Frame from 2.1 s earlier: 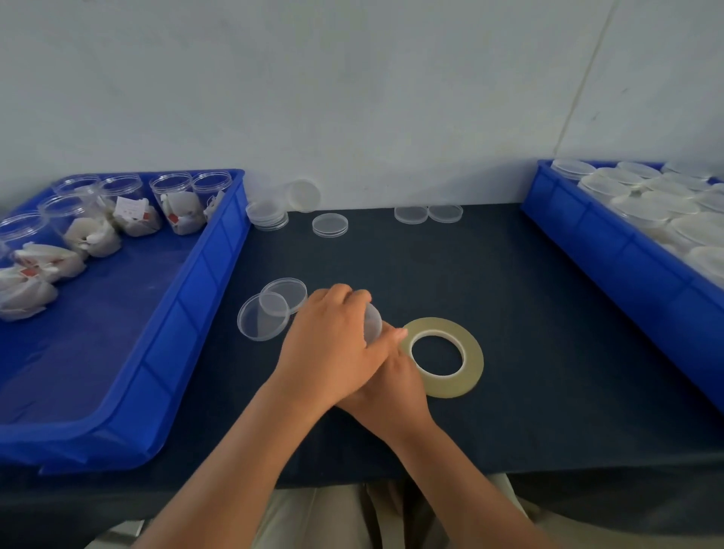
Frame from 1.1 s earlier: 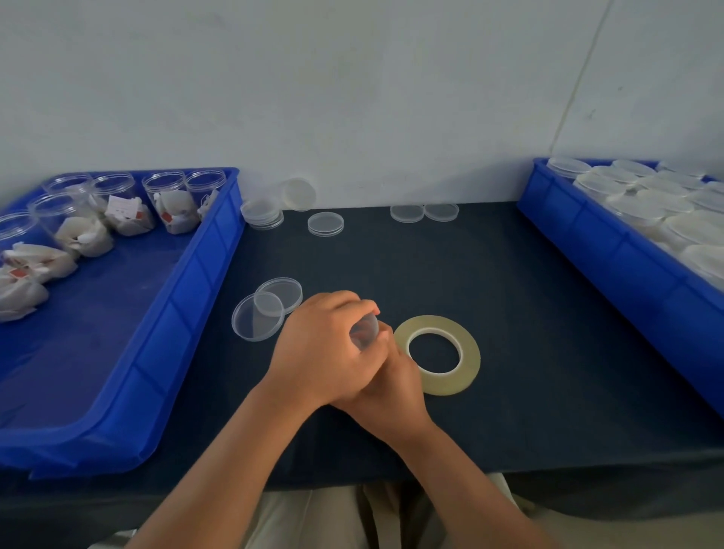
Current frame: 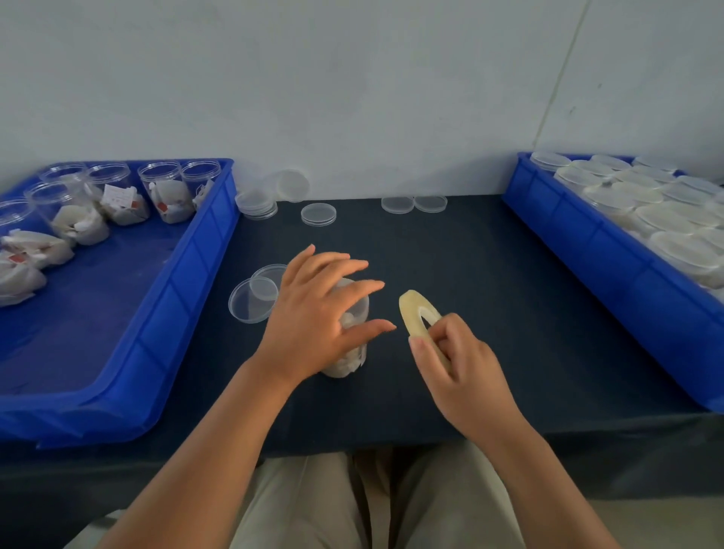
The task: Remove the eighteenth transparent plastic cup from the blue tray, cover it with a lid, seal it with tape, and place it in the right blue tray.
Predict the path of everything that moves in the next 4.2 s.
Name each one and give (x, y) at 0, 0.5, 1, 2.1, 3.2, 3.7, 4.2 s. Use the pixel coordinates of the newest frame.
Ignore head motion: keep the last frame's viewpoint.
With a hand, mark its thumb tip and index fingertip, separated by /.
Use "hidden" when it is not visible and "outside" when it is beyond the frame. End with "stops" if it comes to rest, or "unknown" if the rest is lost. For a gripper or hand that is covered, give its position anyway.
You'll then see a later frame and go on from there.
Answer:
yellowish tape roll: (424, 327) (419, 330) (427, 329) (400, 373) (423, 371) (411, 362) (413, 362)
left hand: (388, 316)/(372, 286) (410, 348)/(404, 319) (412, 360)/(402, 358) (430, 417)/(412, 295) (427, 359)/(414, 327) (399, 346)/(391, 353) (410, 357)/(405, 344)
right hand: (413, 340)/(424, 351) (441, 339)/(418, 359) (429, 353)/(418, 362) (418, 386)/(370, 383) (441, 345)/(388, 324) (418, 372)/(399, 321) (423, 367)/(390, 336)

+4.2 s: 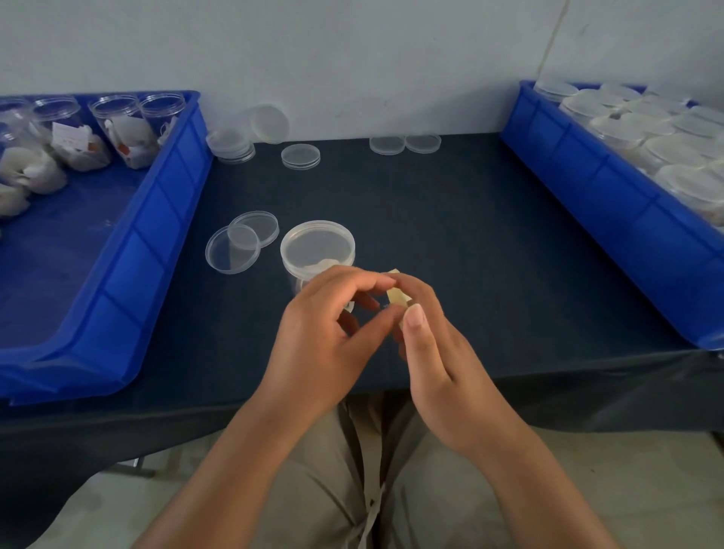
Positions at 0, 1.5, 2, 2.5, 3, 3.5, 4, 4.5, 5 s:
clear plastic cup with white sachets: (318, 273) (336, 285) (335, 285) (332, 283) (330, 283) (324, 289) (327, 296) (331, 303) (314, 302)
round translucent lid: (318, 246) (343, 239) (343, 239) (339, 237) (339, 238) (334, 242) (338, 250) (342, 256) (319, 255)
yellowish tape roll: (402, 306) (403, 276) (401, 273) hidden hidden hidden hidden hidden (382, 287)
left hand: (398, 300)/(393, 287) (355, 252)/(340, 221) (366, 257)/(339, 236) (343, 245)/(333, 232) (358, 253)/(333, 233) (344, 248)/(330, 238) (332, 254)/(335, 249) (320, 244)/(335, 234) (326, 246)/(314, 226)
right hand: (412, 308)/(376, 279) (372, 257)/(366, 277) (372, 257)/(369, 273) (368, 242)/(357, 273) (372, 253)/(359, 274) (377, 256)/(363, 255) (386, 256)/(373, 247) (375, 260)/(364, 247) (354, 288)/(350, 251)

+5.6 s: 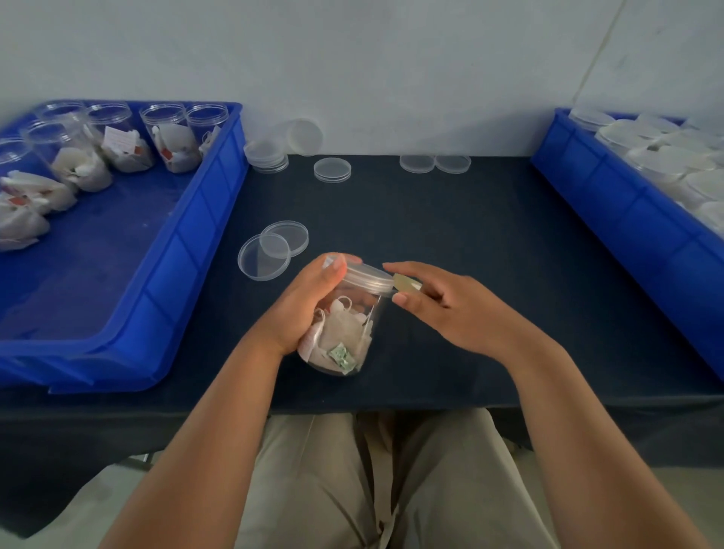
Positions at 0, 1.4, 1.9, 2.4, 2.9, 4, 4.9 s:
clear plastic cup with white sachets: (345, 319) (350, 315) (354, 303) (349, 308) (350, 307) (353, 304) (351, 311)
yellowish tape roll: (419, 293) (426, 294) (421, 310) (422, 301) (423, 300) (426, 291) (427, 300)
left hand: (348, 263)/(358, 267) (353, 255)/(359, 278) (393, 276)/(354, 245) (358, 249)/(371, 256) (345, 243)/(358, 241) (356, 247)/(366, 253) (353, 245)/(365, 237)
right hand: (398, 291)/(382, 260) (403, 289)/(394, 246) (395, 296)/(388, 266) (403, 295)/(396, 259) (390, 289)/(393, 260) (403, 294)/(397, 254) (396, 294)/(392, 261)

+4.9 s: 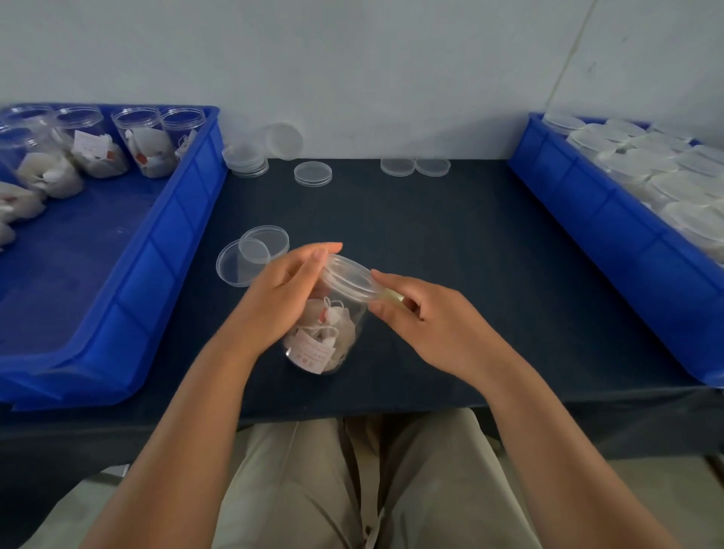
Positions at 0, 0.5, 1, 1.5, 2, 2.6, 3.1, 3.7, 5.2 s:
clear plastic cup with white sachets: (330, 316) (336, 302) (326, 302) (310, 289) (322, 297) (332, 311) (338, 313) (339, 312) hidden
round translucent lid: (350, 276) (349, 274) (340, 265) (313, 248) (324, 255) (332, 268) (338, 268) (340, 268) hidden
yellowish tape roll: (405, 303) (398, 311) (391, 311) (422, 327) (466, 294) (440, 308) stops
left hand: (330, 250)/(343, 241) (388, 274)/(338, 242) (370, 274)/(340, 251) (330, 255)/(309, 237) (346, 256)/(319, 242) (304, 247)/(324, 252) (306, 246)/(331, 256) (298, 245)/(330, 244) unknown
right hand: (374, 298)/(370, 265) (368, 303)/(370, 274) (360, 297)/(356, 319) (414, 322)/(431, 355) (429, 307)/(416, 290) (356, 320)/(384, 251) (356, 276)/(352, 242) (341, 284)/(350, 249) unknown

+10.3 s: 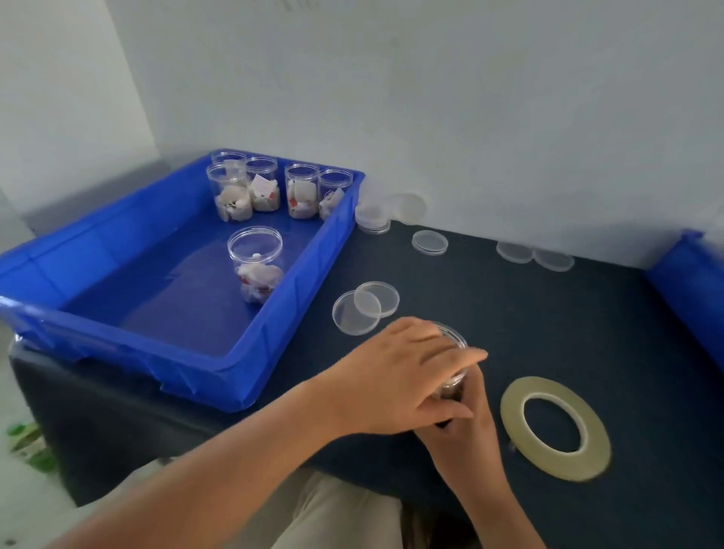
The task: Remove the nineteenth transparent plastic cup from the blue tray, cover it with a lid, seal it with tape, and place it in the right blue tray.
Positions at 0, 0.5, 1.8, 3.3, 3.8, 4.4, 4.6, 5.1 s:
clear plastic cup with white sachets: (439, 369) (434, 371) (444, 384) (452, 392) (450, 394) (452, 397) (451, 400) (464, 400)
round translucent lid: (356, 312) (362, 308) (446, 360) (453, 364) (444, 367) (453, 368) (456, 368) (463, 359)
left hand: (461, 396)/(474, 350) (387, 318)/(361, 274) (494, 395)/(481, 355) (491, 386)/(477, 379) (503, 373)/(449, 325) (490, 388)/(479, 359) (498, 392)/(488, 357) (510, 385)/(499, 358)
right hand: (402, 405)/(437, 357) (395, 408)/(447, 346) (398, 410)/(430, 360) (423, 395)/(425, 383) (417, 393)/(433, 368) (408, 407)/(442, 364) (396, 410)/(444, 353) (530, 467)/(534, 451)

